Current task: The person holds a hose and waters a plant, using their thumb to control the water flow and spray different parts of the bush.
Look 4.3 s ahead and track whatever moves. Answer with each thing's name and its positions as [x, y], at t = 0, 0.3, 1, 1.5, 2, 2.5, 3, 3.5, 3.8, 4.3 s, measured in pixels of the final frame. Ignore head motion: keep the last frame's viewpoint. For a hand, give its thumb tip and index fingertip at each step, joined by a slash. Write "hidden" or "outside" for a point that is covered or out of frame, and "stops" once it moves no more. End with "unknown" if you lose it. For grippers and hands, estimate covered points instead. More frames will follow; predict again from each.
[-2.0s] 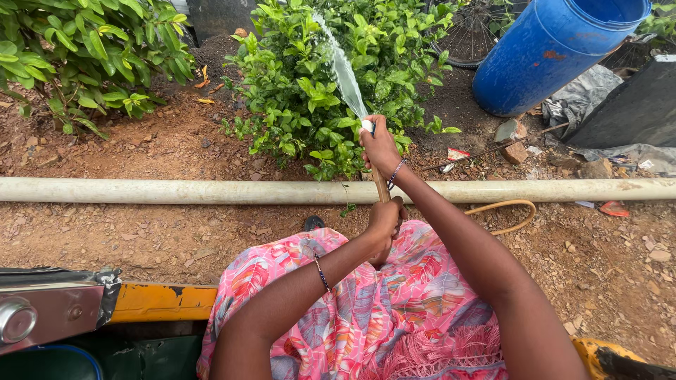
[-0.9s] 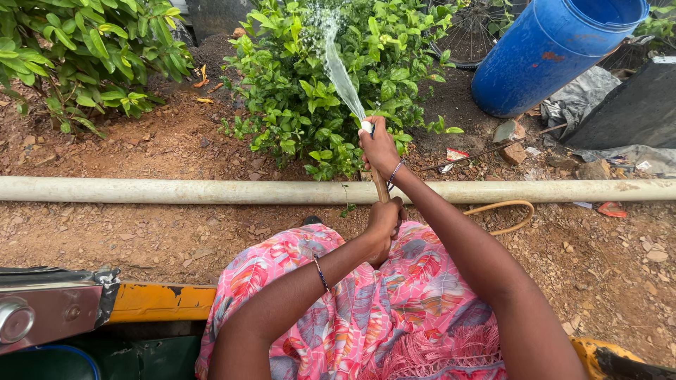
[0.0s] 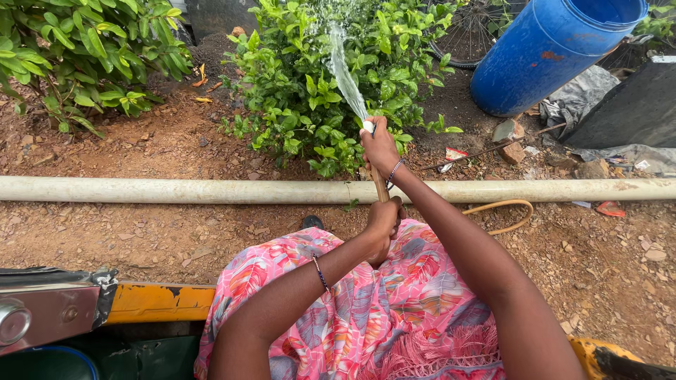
tan garden hose: [380, 186] [381, 186] [381, 185] [382, 184] [381, 184] [380, 184] [380, 187] [384, 177] [387, 174] [382, 182]
left hand: [400, 205]/[401, 216] [400, 205]/[401, 217] [399, 205]/[400, 214] [399, 204]/[401, 212] [399, 204]/[402, 211] [398, 205]/[401, 212] [399, 207]/[400, 213] [403, 196]/[398, 202] [403, 187]/[393, 184] [403, 195]/[392, 195]
right hand: [362, 131]/[368, 124] [362, 133]/[369, 126] [367, 132]/[374, 124] [369, 132]/[376, 124] [369, 129]/[376, 124] [367, 132]/[374, 124] [363, 136]/[371, 130] [373, 128]/[376, 118] [374, 125]/[378, 117] [353, 137]/[357, 132]

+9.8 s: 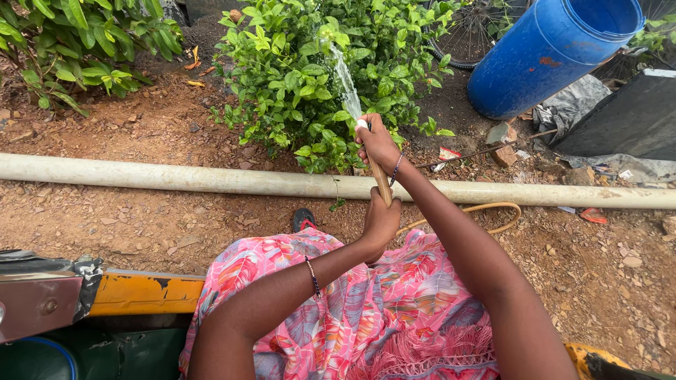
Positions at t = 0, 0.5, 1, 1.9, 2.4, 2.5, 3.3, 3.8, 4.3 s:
right hand: [357, 128]/[360, 123] [357, 129]/[360, 125] [358, 130]/[361, 124] [360, 130]/[364, 126] [370, 125]/[375, 121] [369, 127]/[374, 123] stops

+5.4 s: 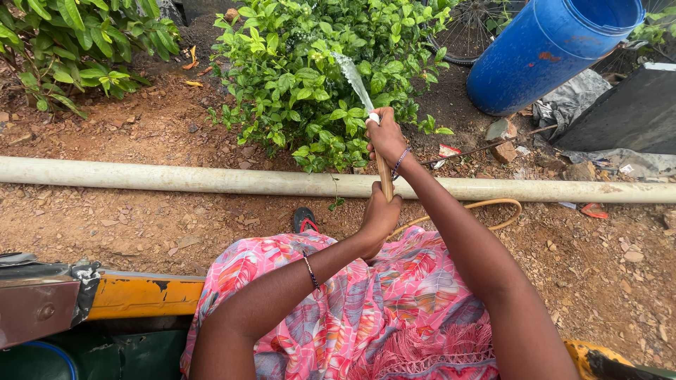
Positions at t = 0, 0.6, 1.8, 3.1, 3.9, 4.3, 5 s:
left hand: [399, 198]/[389, 191] [400, 197]/[389, 190] [399, 196]/[388, 188] [405, 192]/[391, 196] [400, 193]/[392, 202] [403, 192]/[393, 201] [404, 173]/[393, 180]
right hand: [369, 121]/[373, 116] [368, 120]/[374, 115] [371, 117]/[376, 112] [371, 127]/[379, 125] [354, 145]/[359, 142] [359, 142]/[367, 140] [383, 110]/[391, 105]

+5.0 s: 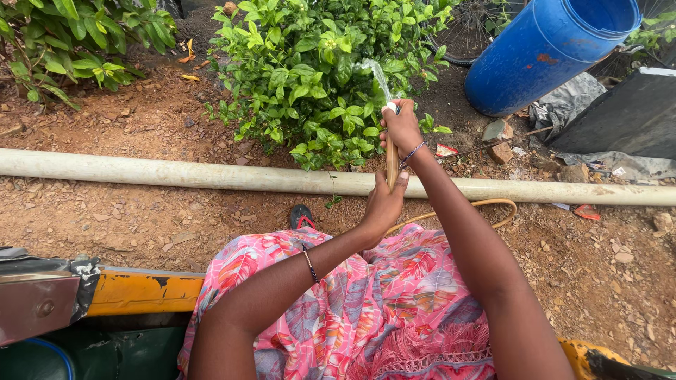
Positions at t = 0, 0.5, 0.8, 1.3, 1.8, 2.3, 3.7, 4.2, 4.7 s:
right hand: [384, 109]/[392, 104] [379, 108]/[386, 101] [378, 109]/[385, 104] [378, 108]/[385, 105] [377, 107]/[383, 103] stops

